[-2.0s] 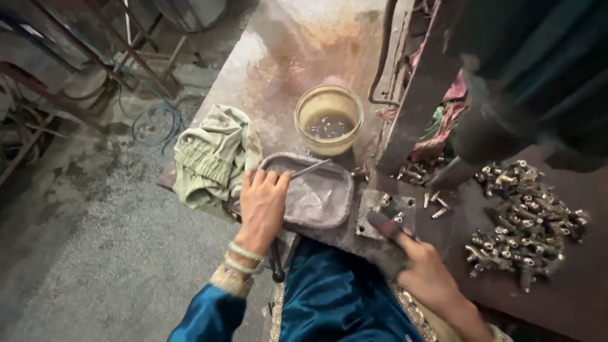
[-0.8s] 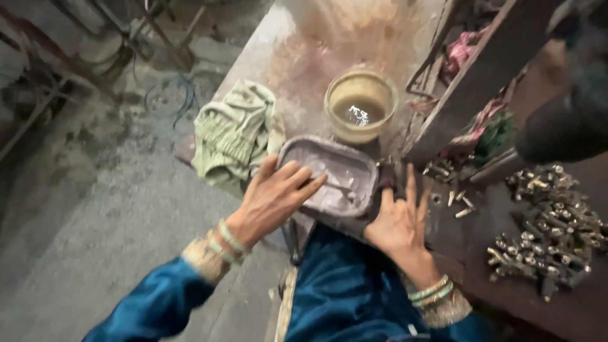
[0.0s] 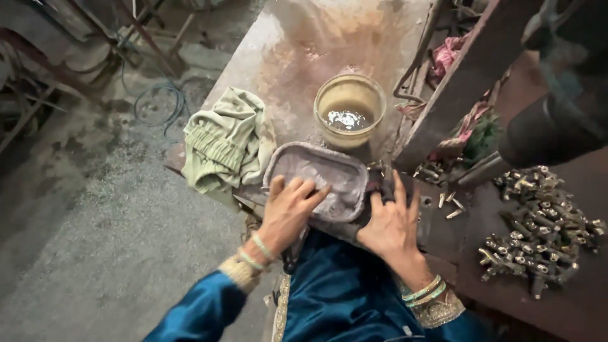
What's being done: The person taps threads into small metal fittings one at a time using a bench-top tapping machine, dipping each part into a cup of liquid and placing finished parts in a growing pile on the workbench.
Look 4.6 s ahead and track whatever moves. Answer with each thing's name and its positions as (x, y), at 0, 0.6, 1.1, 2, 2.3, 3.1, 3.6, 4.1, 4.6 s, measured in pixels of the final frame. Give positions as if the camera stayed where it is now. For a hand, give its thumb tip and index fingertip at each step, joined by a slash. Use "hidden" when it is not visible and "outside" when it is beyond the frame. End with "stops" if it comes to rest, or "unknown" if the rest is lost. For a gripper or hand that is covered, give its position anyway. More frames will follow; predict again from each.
flat metal strip: (321, 191) (311, 176) (318, 195) (312, 204) (310, 201) (305, 195) (315, 178) (314, 182) (313, 168)
left hand: (309, 204)/(326, 184) (298, 194)/(310, 172) (314, 213)/(328, 191) (304, 220)/(320, 202) (307, 217)/(327, 195) (291, 209)/(313, 197) (306, 198)/(324, 180) (299, 189)/(317, 175) (307, 185)/(325, 169)
right hand: (336, 224)/(373, 184) (341, 227)/(377, 187) (350, 223)/(375, 184) (352, 220)/(376, 180) (347, 224)/(375, 188) (341, 225)/(377, 182) (344, 227)/(374, 187) (352, 222)/(377, 187) (354, 222)/(380, 186)

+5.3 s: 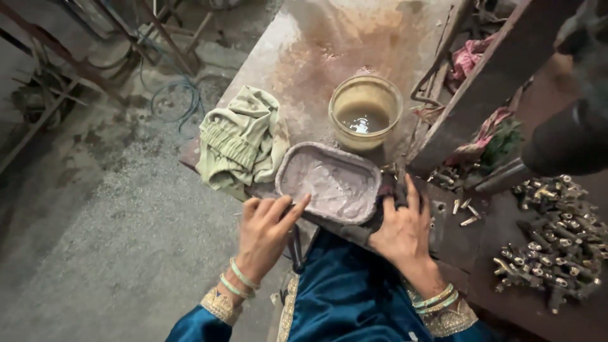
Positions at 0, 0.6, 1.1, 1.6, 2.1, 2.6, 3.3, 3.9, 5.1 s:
flat metal strip: (290, 205) (336, 170) (326, 177) stops
small brass fitting: hidden hidden hidden (464, 182) (464, 168) (447, 179) (440, 177) (462, 181) (463, 189)
small brass fitting: hidden hidden hidden hidden hidden hidden (512, 274) (496, 251) (441, 235)
left hand: (283, 215)/(305, 190) (332, 187)/(341, 162) (406, 217)/(415, 194) (466, 201)/(467, 177) (440, 196)/(446, 180) (525, 226)/(531, 211) (475, 266)/(469, 259) (446, 268)/(478, 252) (357, 204)/(358, 198)
right hand: (352, 225)/(387, 184) (400, 231)/(406, 185) (449, 253)/(442, 216) (448, 207)/(449, 193) (479, 201)/(480, 178) (471, 213)/(486, 187) (459, 204)/(454, 172) (476, 205)/(466, 180) (468, 218)/(479, 193)

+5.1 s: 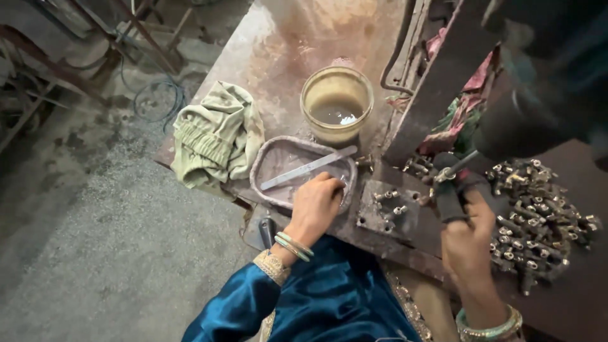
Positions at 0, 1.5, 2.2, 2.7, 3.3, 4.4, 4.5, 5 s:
small brass fitting: (444, 176) (434, 174) (437, 173) (409, 218) (343, 94) hidden hidden hidden
small brass fitting: (397, 213) (397, 213) (397, 213) (397, 213) hidden (474, 171) (472, 168) (495, 178)
left hand: (341, 194)/(342, 188) (385, 206)/(383, 189) (375, 223)/(373, 201) (395, 211)/(411, 194) (362, 158)/(362, 137) (491, 211)/(504, 211) (492, 213)/(505, 212) (462, 244)/(465, 233)
right hand: (449, 204)/(460, 180) (437, 201)/(437, 172) (435, 192)/(428, 174) (421, 238)/(422, 212) (427, 241)/(414, 211) (437, 212)/(442, 173) (437, 212)/(441, 176) (450, 190)/(443, 164)

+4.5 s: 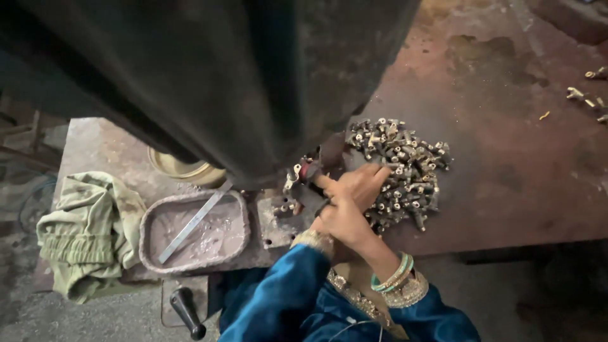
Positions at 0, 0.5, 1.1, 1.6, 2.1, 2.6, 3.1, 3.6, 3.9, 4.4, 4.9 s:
small brass fitting: (292, 177) (282, 200) (244, 233) (245, 216) (205, 231) (202, 233) (151, 257) (211, 233) (199, 232) (159, 237) (279, 226)
small brass fitting: hidden hidden (277, 241) (264, 242) stops
small brass pin: hidden hidden (318, 223) (267, 231) (223, 238) (238, 241) (272, 239) hidden hidden hidden hidden
left hand: (370, 182)/(380, 175) (346, 228)/(345, 217) (288, 263)/(297, 237) (329, 240)/(326, 224) (221, 242)/(220, 235) (229, 255)/(232, 246) (271, 259)/(266, 249) (262, 236)/(257, 216) (265, 233)/(255, 213) (260, 251)/(254, 231) (257, 247)/(257, 227)
right hand: (320, 209)/(309, 177) (312, 190)/(296, 170) (302, 197)/(284, 183) (305, 209)/(288, 188) (315, 205)/(305, 182) (311, 207)/(306, 185) (303, 204)/(287, 179) (317, 206)/(315, 180) (309, 207)/(298, 182) (295, 201)/(283, 186) (328, 226)/(318, 213)

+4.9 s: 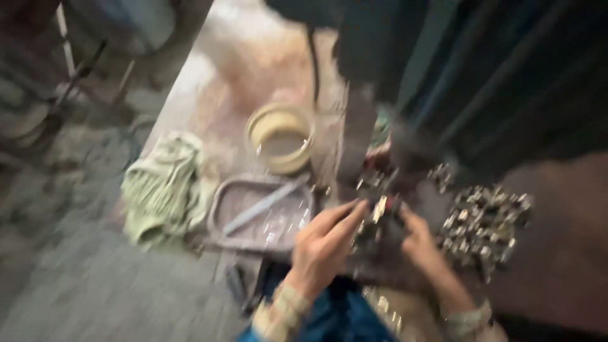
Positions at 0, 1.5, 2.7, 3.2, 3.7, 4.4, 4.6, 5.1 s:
small brass fitting: (361, 233) (389, 182) (398, 176) (385, 179) (388, 184) (378, 175) (377, 179) (385, 170)
small brass fitting: hidden hidden (377, 224) (358, 219) stops
small brass pin: (472, 247) (472, 247) (472, 247) (365, 231) (288, 220) (300, 229) (329, 246) hidden
left hand: (353, 222)/(365, 203) (431, 236)/(434, 226) (366, 252)/(391, 233) (396, 247)/(399, 237) (296, 210)/(299, 201) (315, 229)/(314, 220) (337, 244)/(335, 234) (351, 233)/(345, 225)
right hand: (393, 225)/(385, 210) (398, 203)/(391, 174) (403, 197)/(386, 167) (404, 210)/(376, 176) (395, 206)/(388, 187) (394, 214)/(406, 182) (394, 206)/(384, 181) (398, 202)/(407, 174)

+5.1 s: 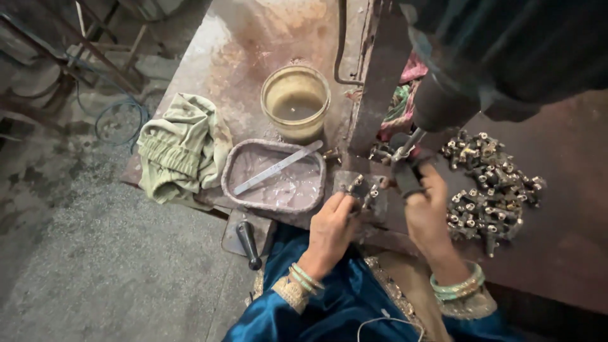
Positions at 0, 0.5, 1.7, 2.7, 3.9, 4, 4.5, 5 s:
small brass fitting: (400, 154) (401, 158) (389, 174) (302, 93) hidden hidden hidden hidden
small brass fitting: (371, 197) (371, 197) (371, 197) hidden (391, 168) (409, 163) (412, 160) (405, 159)
small brass fitting: hidden hidden hidden hidden hidden (418, 236) (396, 212) (376, 204)
left hand: (361, 217)/(356, 209) (356, 197)/(356, 179) (368, 178)/(372, 149) (329, 143)/(331, 123) (430, 213)/(429, 203) (417, 236)/(414, 216) (383, 235)/(403, 210) (419, 220)/(429, 209)
right hand: (409, 191)/(419, 164) (411, 187)/(419, 162) (406, 189)/(407, 169) (401, 219)/(386, 187) (419, 185)/(419, 158) (414, 176)/(399, 161) (421, 178)/(398, 158) (410, 182)/(393, 159)

